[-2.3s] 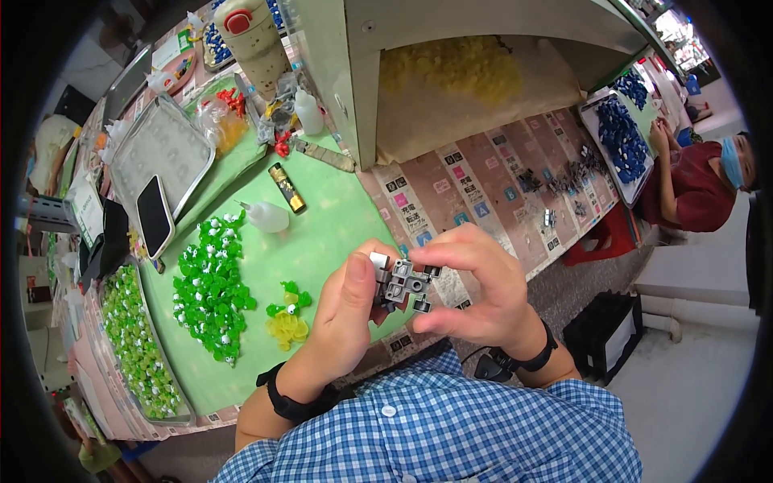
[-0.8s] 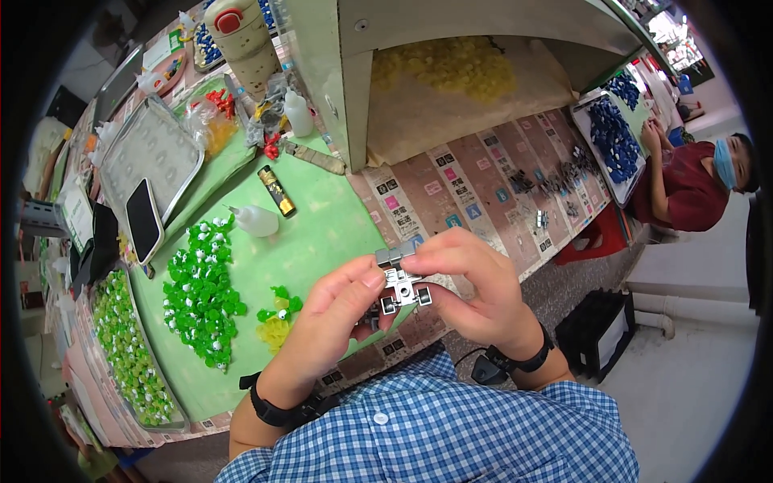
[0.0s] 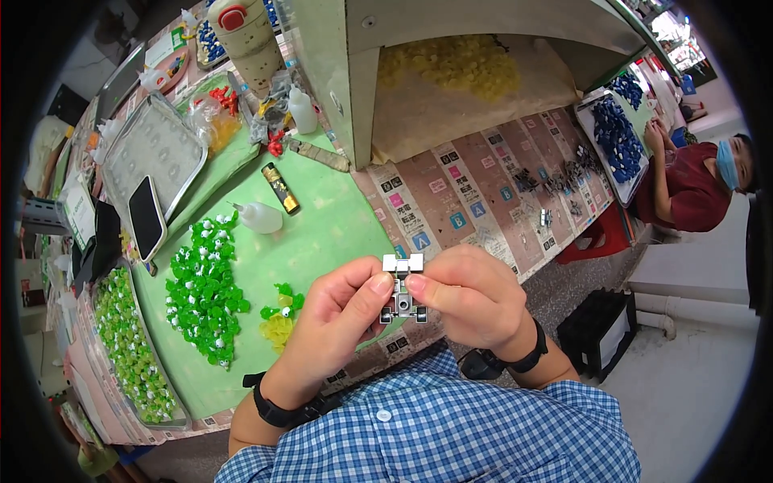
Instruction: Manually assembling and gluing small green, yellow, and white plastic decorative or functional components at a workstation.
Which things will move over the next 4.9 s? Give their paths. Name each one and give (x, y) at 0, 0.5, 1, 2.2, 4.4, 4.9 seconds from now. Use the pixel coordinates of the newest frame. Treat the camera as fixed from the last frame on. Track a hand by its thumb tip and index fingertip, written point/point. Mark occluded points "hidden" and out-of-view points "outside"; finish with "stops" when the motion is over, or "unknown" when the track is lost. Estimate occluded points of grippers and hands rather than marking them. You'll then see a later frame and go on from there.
gray and silver jointed toy assembly: (402, 289) (406, 292) (407, 289) (410, 288) (405, 295) (457, 239)
left hand: (385, 273)/(395, 297) (378, 278)/(403, 298) (376, 274)/(400, 300) (378, 268)/(415, 279) (376, 265)/(409, 285) (375, 272)/(397, 244)
right hand: (426, 293)/(416, 279) (416, 304)/(425, 268) (417, 300)/(419, 273) (423, 297)/(439, 262) (416, 304)/(414, 269) (463, 254)/(469, 219)

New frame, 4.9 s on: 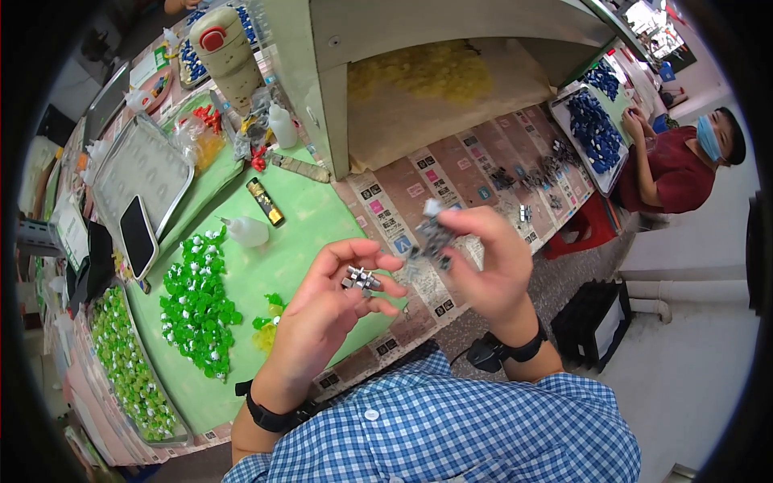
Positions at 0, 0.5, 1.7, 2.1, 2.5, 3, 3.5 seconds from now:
gray and silver jointed toy assembly: (432, 237) (451, 223) (525, 203) stops
small gray plastic hinge part: (361, 280) (356, 272) (343, 290) (344, 294) (351, 291) (339, 281) (357, 286)
gray blocky plastic part: hidden hidden (529, 182) (528, 186) (558, 184) (526, 210) (501, 215)
left hand: (357, 274)/(377, 246) (373, 284)/(378, 243) (360, 287)/(363, 262) (341, 298)/(344, 274) (345, 298)/(339, 277) (342, 293)/(329, 272) (352, 308)/(346, 271)
right hand: (442, 252)/(443, 217) (461, 238)/(465, 204) (561, 198)/(564, 193) (530, 195)/(535, 182) (563, 193)/(559, 187) (551, 213)/(536, 214) (520, 219)/(515, 220)

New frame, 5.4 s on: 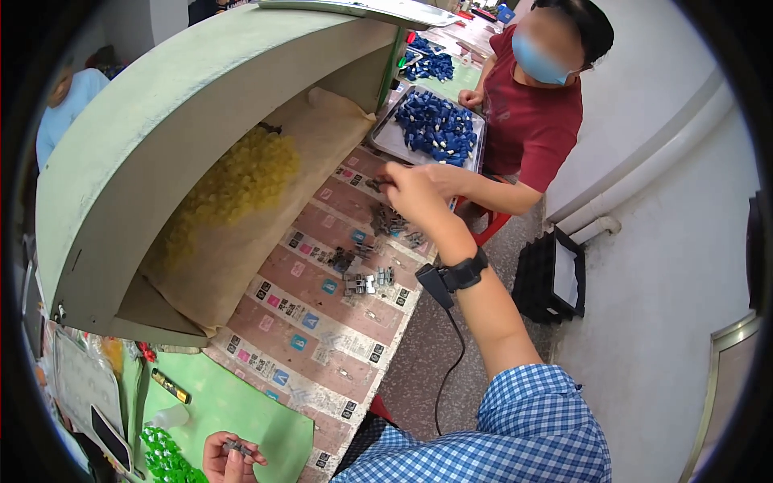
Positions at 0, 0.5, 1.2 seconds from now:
dark gray plastic toy part: (379, 182) (378, 199) hidden

